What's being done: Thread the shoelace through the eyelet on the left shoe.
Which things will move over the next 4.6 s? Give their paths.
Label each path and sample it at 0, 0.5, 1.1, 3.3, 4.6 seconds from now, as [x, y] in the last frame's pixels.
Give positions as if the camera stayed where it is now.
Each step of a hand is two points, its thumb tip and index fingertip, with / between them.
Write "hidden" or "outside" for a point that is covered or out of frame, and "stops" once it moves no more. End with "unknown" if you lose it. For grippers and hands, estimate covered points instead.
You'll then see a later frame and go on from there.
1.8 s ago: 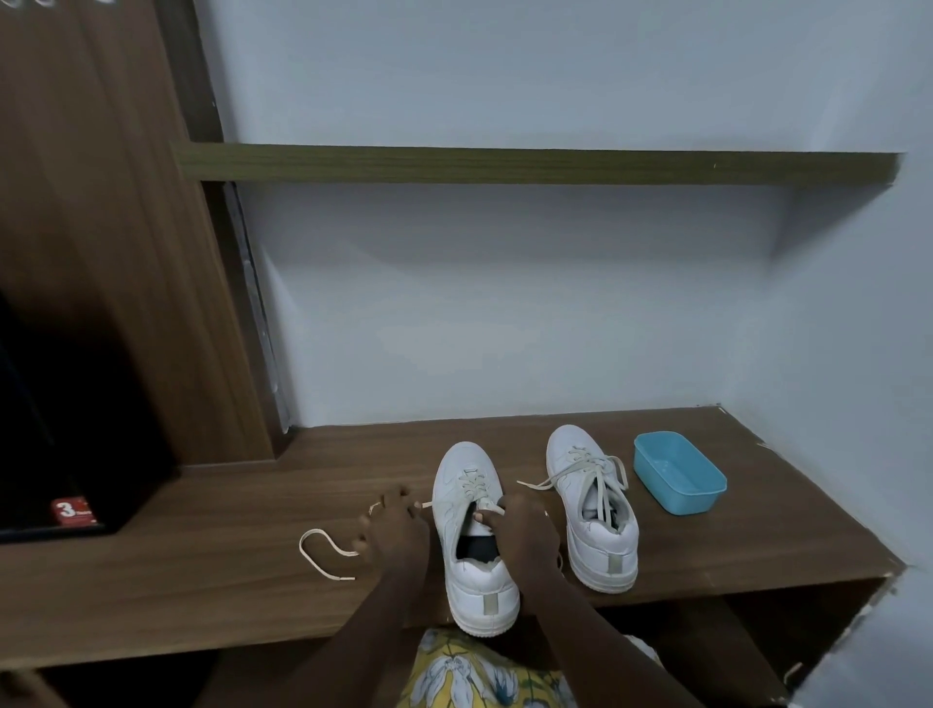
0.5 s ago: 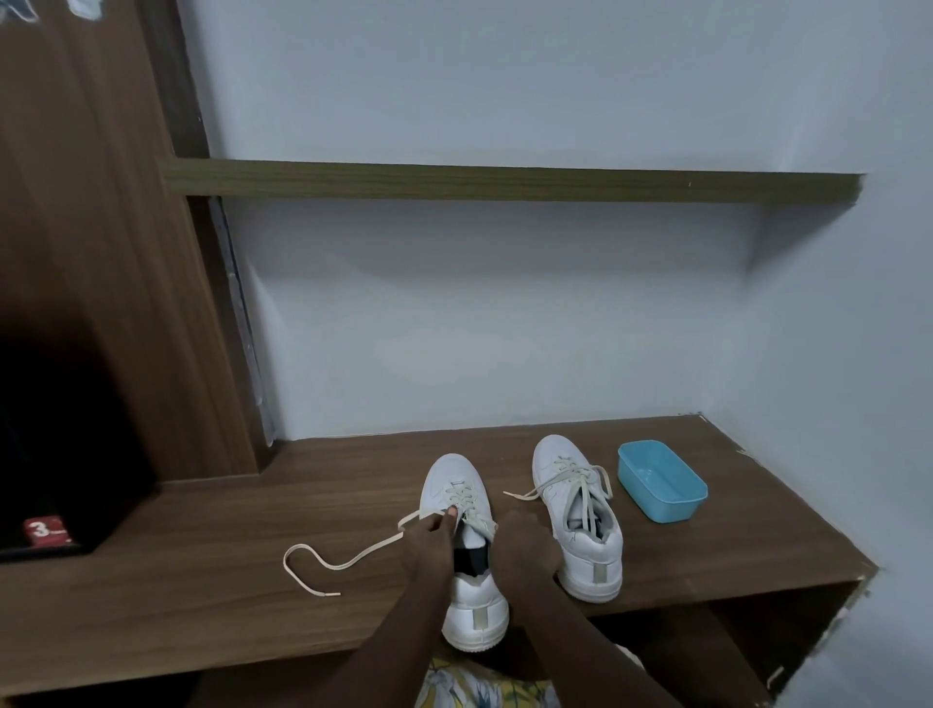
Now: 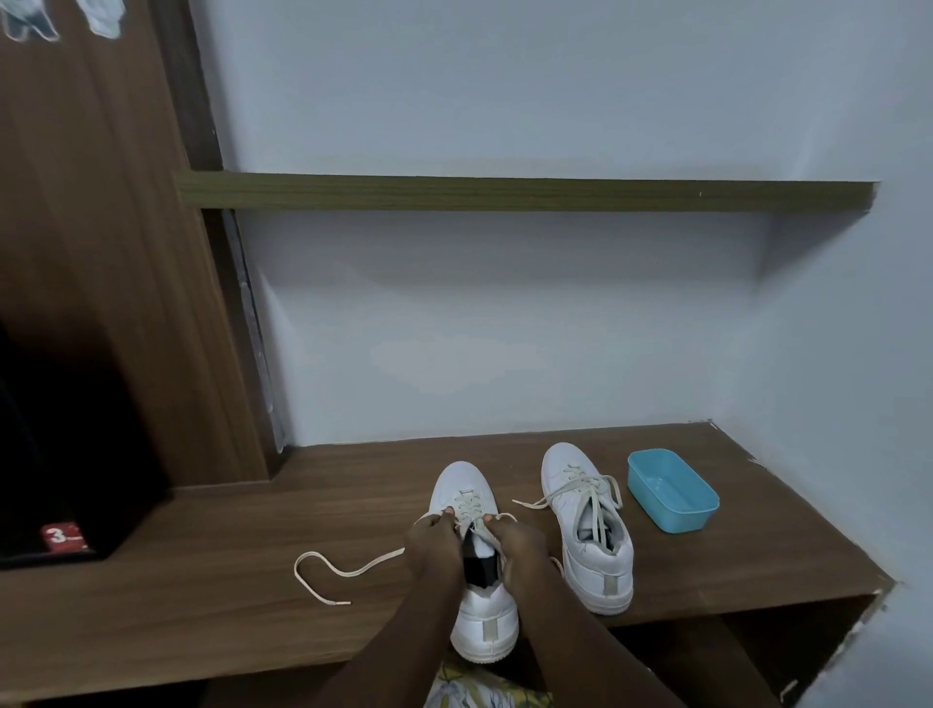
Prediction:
cream shoelace: [424, 521] [463, 499] [471, 456] [466, 497] [447, 486]
left hand: [450, 511]/[465, 528] [429, 451]/[446, 461] [438, 278]/[451, 282] [424, 463]/[425, 471] [460, 520]/[473, 513]
right hand: [473, 522]/[473, 531] [529, 438]/[523, 453] [500, 281]/[492, 281] [505, 503]/[512, 514] [459, 478]/[459, 488]

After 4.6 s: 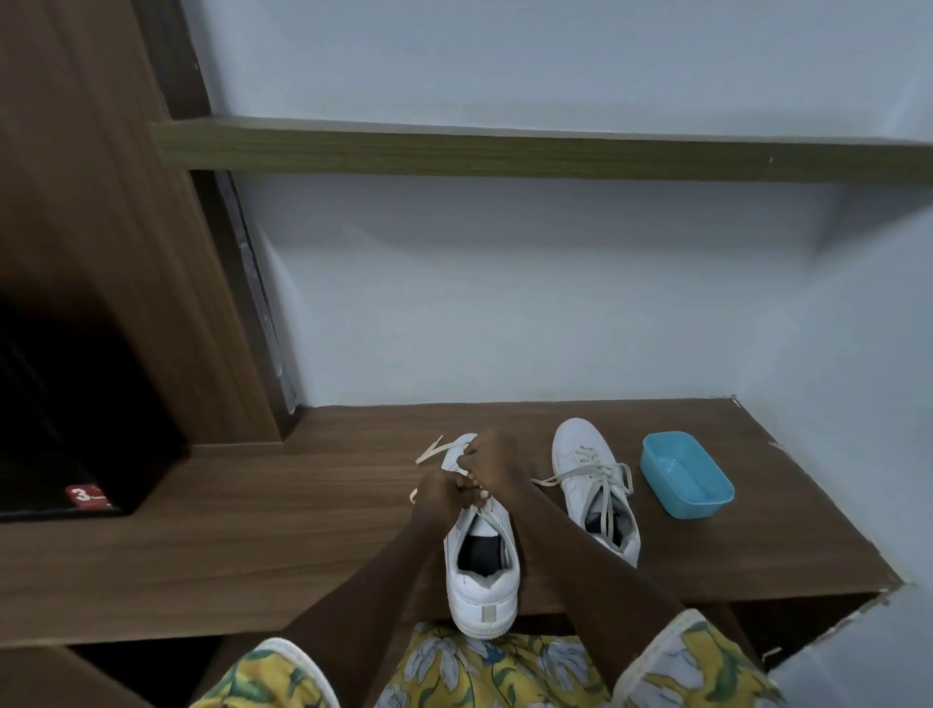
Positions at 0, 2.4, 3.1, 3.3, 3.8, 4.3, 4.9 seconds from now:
cream shoelace: [456, 470] [455, 482] [445, 499] [465, 499] [470, 494] [471, 494] [473, 476]
left hand: [469, 501]/[482, 502] [413, 449]/[411, 462] [398, 450]/[385, 443] [481, 504]/[468, 477] [462, 478]/[465, 477] [439, 504]/[448, 512] [434, 444]/[451, 464]
right hand: [470, 463]/[469, 473] [492, 485]/[485, 491] [489, 484]/[481, 487] [494, 484]/[488, 490] [495, 482]/[489, 486] [510, 503]/[508, 509] [526, 485]/[529, 490]

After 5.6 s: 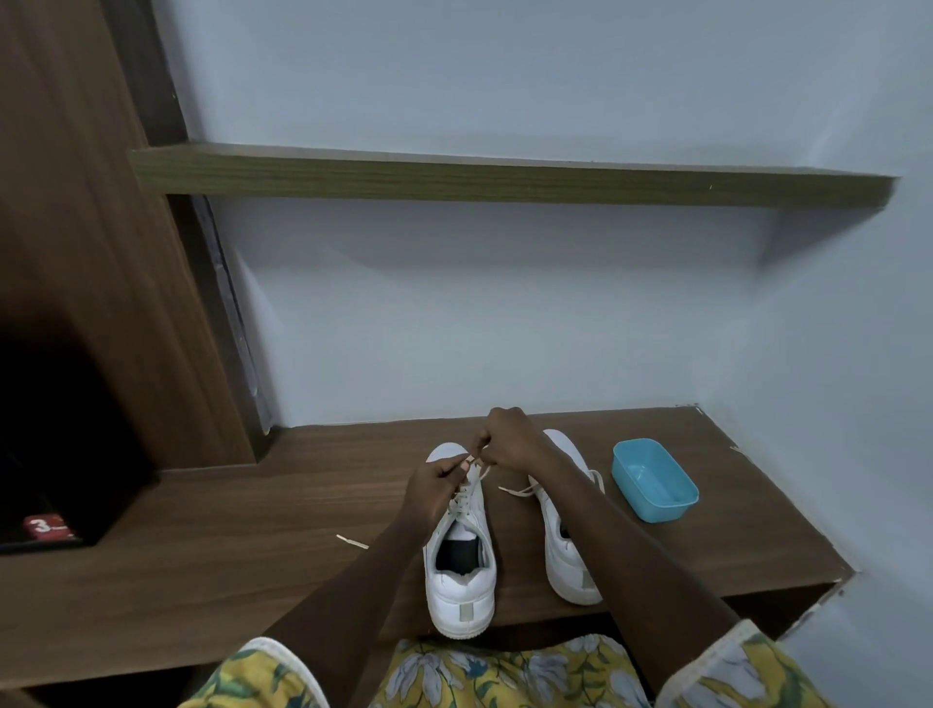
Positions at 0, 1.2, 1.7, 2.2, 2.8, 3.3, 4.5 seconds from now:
left hand: [466, 463]/[475, 455] [448, 467]/[452, 485] [444, 463]/[445, 486] [453, 462]/[445, 489] [461, 463]/[458, 489] [463, 466]/[467, 477] [450, 483]/[461, 450]
right hand: [489, 452]/[475, 455] [468, 506]/[455, 490] [480, 462]/[506, 474] [464, 473]/[463, 466] [460, 466]/[469, 465] [447, 497]/[465, 481] [473, 482]/[465, 487]

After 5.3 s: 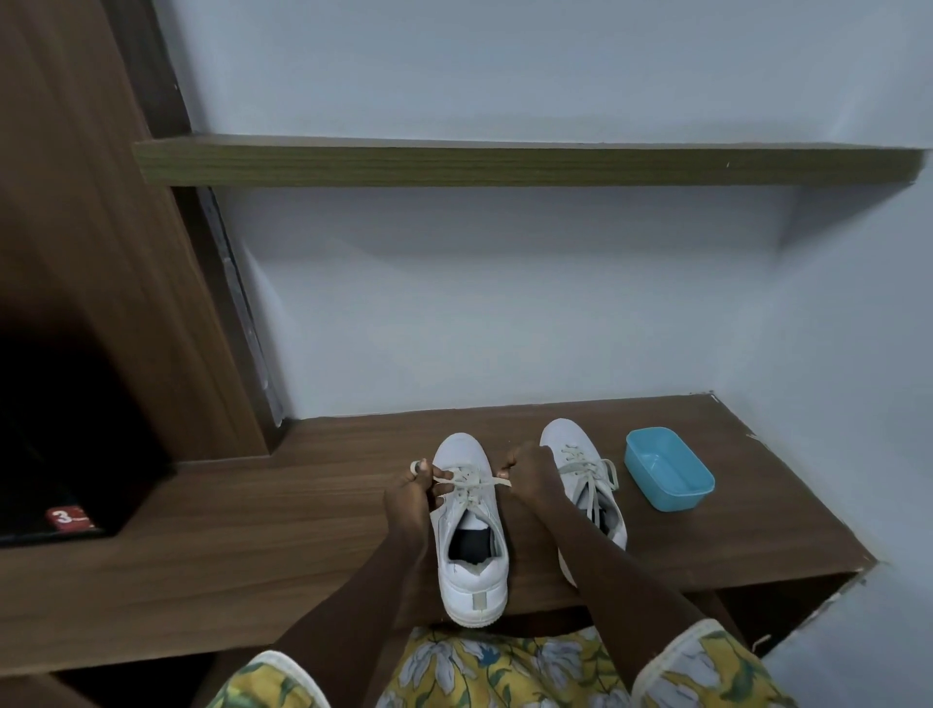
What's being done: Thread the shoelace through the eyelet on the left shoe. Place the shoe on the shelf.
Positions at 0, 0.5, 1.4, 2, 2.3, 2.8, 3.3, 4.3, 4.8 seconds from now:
white sneaker: [469, 530] [469, 530] [469, 530] [472, 533] [467, 523] [502, 494] [511, 461] [613, 469] outside
white sneaker: [586, 492] [586, 492] [586, 492] [586, 492] [581, 504] [575, 499] [573, 469] [713, 483] outside
cream shoelace: [466, 483] [466, 492] [468, 494] [481, 468] stops
left hand: [424, 463]/[441, 478] [403, 482]/[423, 491] [396, 487]/[408, 493] [479, 506]/[478, 512] [500, 599]/[479, 552] [509, 541]/[513, 522] [532, 521]/[526, 499] [629, 605]/[631, 562] outside
right hand: [510, 474]/[509, 485] [527, 475]/[521, 477] [533, 484]/[543, 491] [547, 457]/[522, 437] [558, 526]/[580, 510] [572, 531]/[565, 519] [566, 516]/[561, 506] [671, 689]/[699, 645] outside

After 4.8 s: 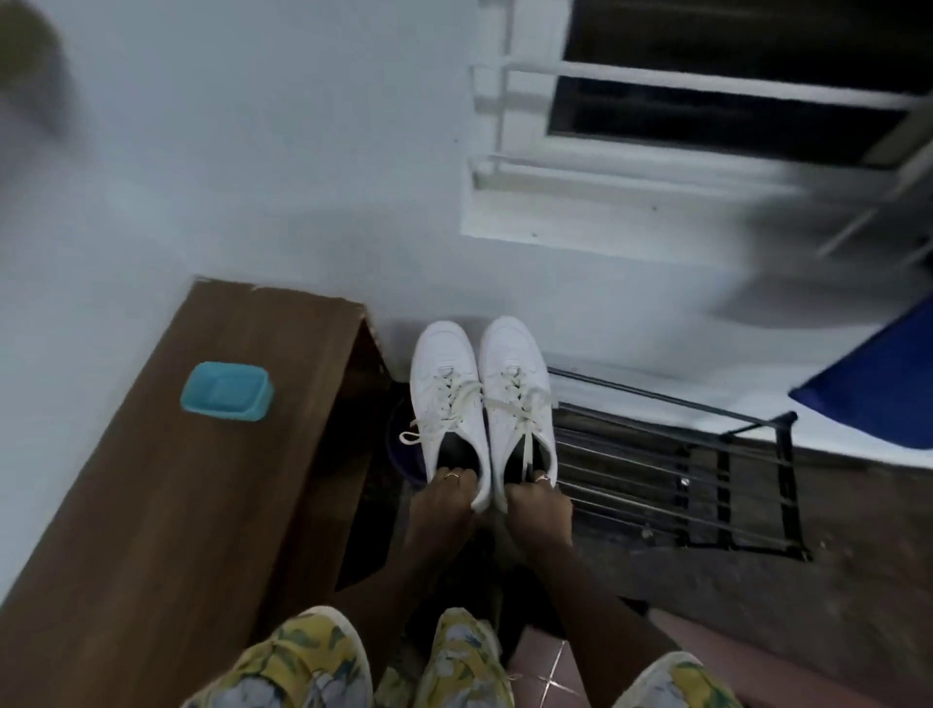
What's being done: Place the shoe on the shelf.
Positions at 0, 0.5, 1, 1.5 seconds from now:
white sneaker: [449, 412] [562, 422] [565, 418] [569, 415]
white sneaker: [519, 407] [623, 434] [620, 423] [619, 419]
left hand: [482, 520]/[469, 499] [553, 515]/[559, 488] [557, 497]/[565, 483] [559, 483]/[563, 467]
right hand: [507, 543]/[513, 540] [598, 524]/[596, 524] [603, 480]/[598, 483] [593, 468]/[597, 464]

